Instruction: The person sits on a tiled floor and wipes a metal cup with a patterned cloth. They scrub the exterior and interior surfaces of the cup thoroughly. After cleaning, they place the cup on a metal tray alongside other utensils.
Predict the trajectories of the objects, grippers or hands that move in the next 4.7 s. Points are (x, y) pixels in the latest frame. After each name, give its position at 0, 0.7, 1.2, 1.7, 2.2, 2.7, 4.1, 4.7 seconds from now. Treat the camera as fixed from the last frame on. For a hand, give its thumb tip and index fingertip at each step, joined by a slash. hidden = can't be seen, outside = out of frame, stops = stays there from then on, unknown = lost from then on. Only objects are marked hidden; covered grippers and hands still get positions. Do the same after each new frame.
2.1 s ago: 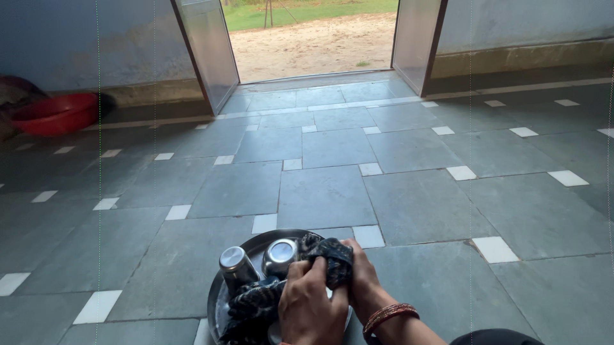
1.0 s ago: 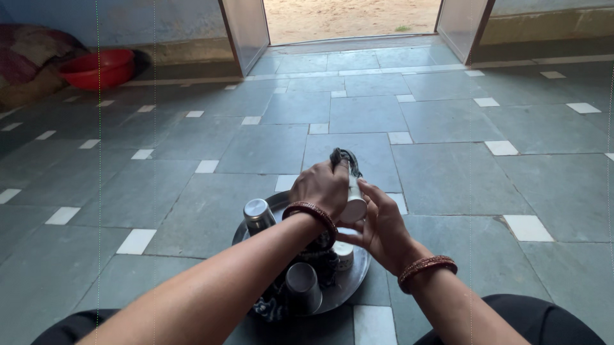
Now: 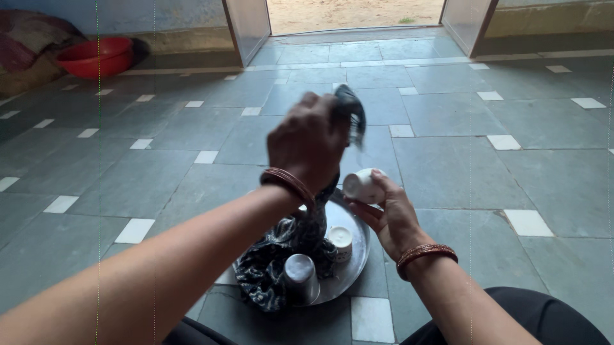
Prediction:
dark patterned cloth: (309, 220) (327, 248) (374, 166) (326, 231) (381, 162) (324, 226) (324, 249) (358, 159)
left hand: (349, 113)/(335, 112) (410, 169)/(377, 149) (441, 207)/(392, 161) (432, 151)/(384, 146) (470, 214)/(413, 167) (439, 141)/(389, 150) (432, 150)/(374, 138) (461, 188)/(400, 145)
right hand: (377, 171)/(364, 179) (372, 178)/(360, 182) (395, 169)/(375, 159) (371, 171)/(368, 175) (384, 161)/(372, 161) (369, 169)/(361, 178) (355, 174)/(357, 178) (391, 163)/(376, 152)

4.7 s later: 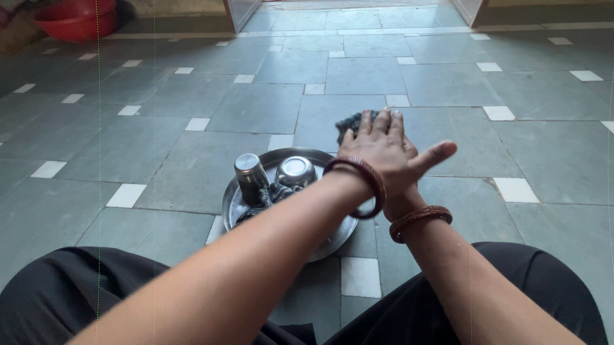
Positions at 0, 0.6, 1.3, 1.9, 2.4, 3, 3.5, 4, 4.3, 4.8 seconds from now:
dark patterned cloth: (353, 125) (279, 196) (338, 127) (314, 199) (338, 129) (301, 198) (328, 133) (275, 193) (294, 196) (322, 217)
left hand: (453, 151)/(396, 112) (450, 133)/(391, 109) (449, 114)/(392, 99) (484, 154)/(415, 120) (458, 109)/(401, 104) (471, 153)/(405, 119) (450, 124)/(391, 115) (458, 147)/(394, 113) (481, 165)/(415, 121) (446, 115)/(392, 100)
right hand: (386, 129)/(372, 120) (398, 132)/(382, 117) (372, 136)/(368, 131) (388, 134)/(377, 121) (377, 139)/(378, 131) (395, 131)/(380, 123) (375, 134)/(369, 137) (398, 130)/(382, 119) (402, 130)/(384, 120) (368, 137)/(364, 144)

